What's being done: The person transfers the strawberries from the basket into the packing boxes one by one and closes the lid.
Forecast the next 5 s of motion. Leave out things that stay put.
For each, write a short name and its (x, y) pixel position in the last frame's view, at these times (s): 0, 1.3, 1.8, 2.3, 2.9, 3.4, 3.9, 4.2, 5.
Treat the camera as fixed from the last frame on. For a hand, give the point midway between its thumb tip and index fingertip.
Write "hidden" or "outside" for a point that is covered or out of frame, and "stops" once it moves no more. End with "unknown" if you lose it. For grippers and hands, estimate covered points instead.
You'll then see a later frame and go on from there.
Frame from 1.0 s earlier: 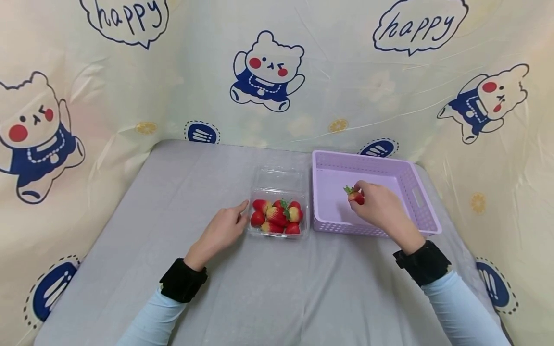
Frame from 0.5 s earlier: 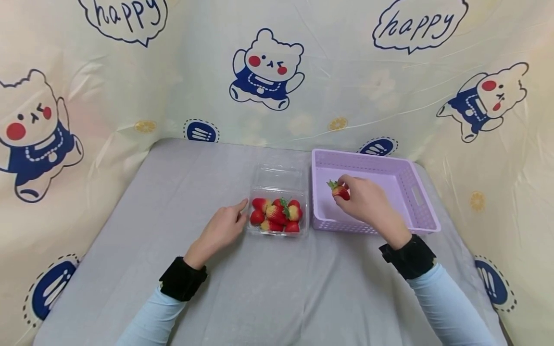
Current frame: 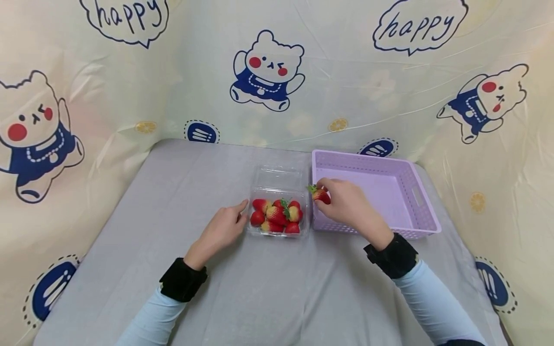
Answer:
red strawberry with green leaves: (321, 195) (272, 214) (264, 220) (263, 221) (263, 221) (264, 223) (259, 223) (255, 225) (255, 224)
left hand: (239, 211) (239, 210) (239, 210) (239, 209) (239, 209) (237, 208) (234, 209) (228, 209) (233, 189)
right hand: (308, 196) (259, 216) (251, 221) (250, 223) (250, 222) (266, 199) (285, 197) (289, 196) (290, 191)

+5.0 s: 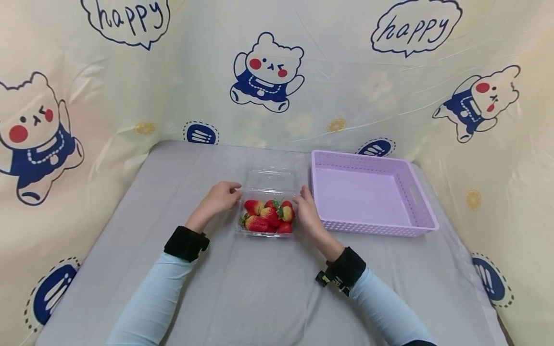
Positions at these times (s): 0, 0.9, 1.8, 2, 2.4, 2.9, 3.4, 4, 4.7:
left hand: (233, 190) (234, 190) (233, 190) (230, 189) (230, 193) (228, 210) stops
right hand: (291, 191) (292, 189) (297, 182) (297, 185) (290, 201) (291, 216) (292, 219) stops

